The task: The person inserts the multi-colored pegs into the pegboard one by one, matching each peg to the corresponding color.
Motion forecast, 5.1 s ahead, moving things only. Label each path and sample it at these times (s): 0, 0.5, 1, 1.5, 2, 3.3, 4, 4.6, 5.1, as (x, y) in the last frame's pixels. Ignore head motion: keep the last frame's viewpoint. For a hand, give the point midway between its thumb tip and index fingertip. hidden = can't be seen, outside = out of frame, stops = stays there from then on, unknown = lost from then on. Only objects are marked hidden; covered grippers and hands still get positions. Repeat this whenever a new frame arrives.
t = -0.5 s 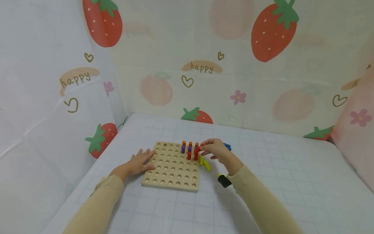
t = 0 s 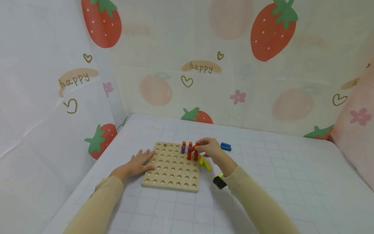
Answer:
red peg: (194, 148) (187, 150) (184, 151) (183, 156) stops
right hand: (193, 143) (188, 144) (185, 147) (183, 150) (182, 150) (205, 151) (215, 173) stops

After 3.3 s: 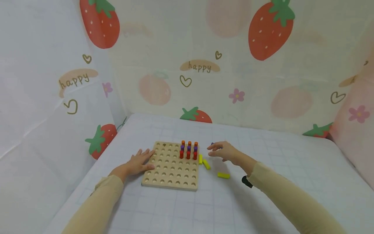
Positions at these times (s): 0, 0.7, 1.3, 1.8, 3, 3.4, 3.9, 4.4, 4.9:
yellow peg: (223, 175) (223, 175) (220, 174) (220, 171) (205, 156) (202, 158) (200, 159) stops
right hand: (205, 150) (214, 171) (215, 171) (215, 169) (203, 153) (200, 154) (199, 153) (199, 153) (197, 155)

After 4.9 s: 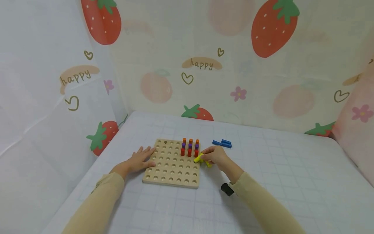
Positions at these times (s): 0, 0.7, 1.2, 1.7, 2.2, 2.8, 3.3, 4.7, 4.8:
yellow peg: (208, 164) (208, 164) (208, 164) (208, 164) (208, 164) (209, 160) (210, 162) (195, 152) (192, 154)
right hand: (198, 153) (194, 152) (194, 153) (199, 151) (204, 157) (205, 158) (206, 156) (194, 148) (191, 150)

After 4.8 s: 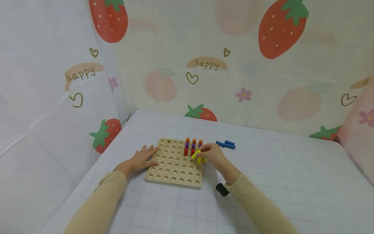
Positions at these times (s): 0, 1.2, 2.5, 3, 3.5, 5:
yellow peg: (205, 161) (205, 161) (205, 161) (205, 157) (206, 158) (200, 148)
right hand: (195, 150) (191, 152) (201, 154) (201, 154) (202, 156) (199, 142)

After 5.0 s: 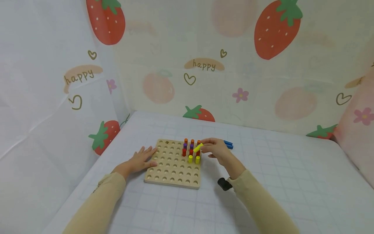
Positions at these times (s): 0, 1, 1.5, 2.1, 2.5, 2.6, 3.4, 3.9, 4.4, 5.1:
yellow peg: (198, 148) (186, 157) (185, 158) stops
right hand: (198, 142) (185, 152) (183, 153) (183, 152) (199, 146) (202, 146) (228, 146) (226, 146) (226, 146) (225, 149)

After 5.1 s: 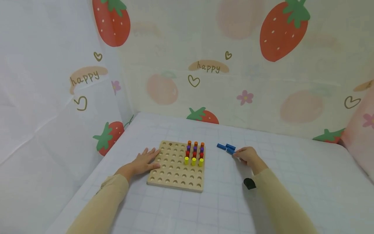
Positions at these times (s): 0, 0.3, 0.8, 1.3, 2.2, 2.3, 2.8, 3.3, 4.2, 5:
blue peg: (231, 152) (234, 150) (232, 150) (231, 155) (219, 163) (218, 164) (208, 166) (203, 169) stops
right hand: (229, 152) (231, 152) (230, 150) (229, 152) (219, 159) (217, 160) (208, 162) (204, 165) (201, 163) (201, 162)

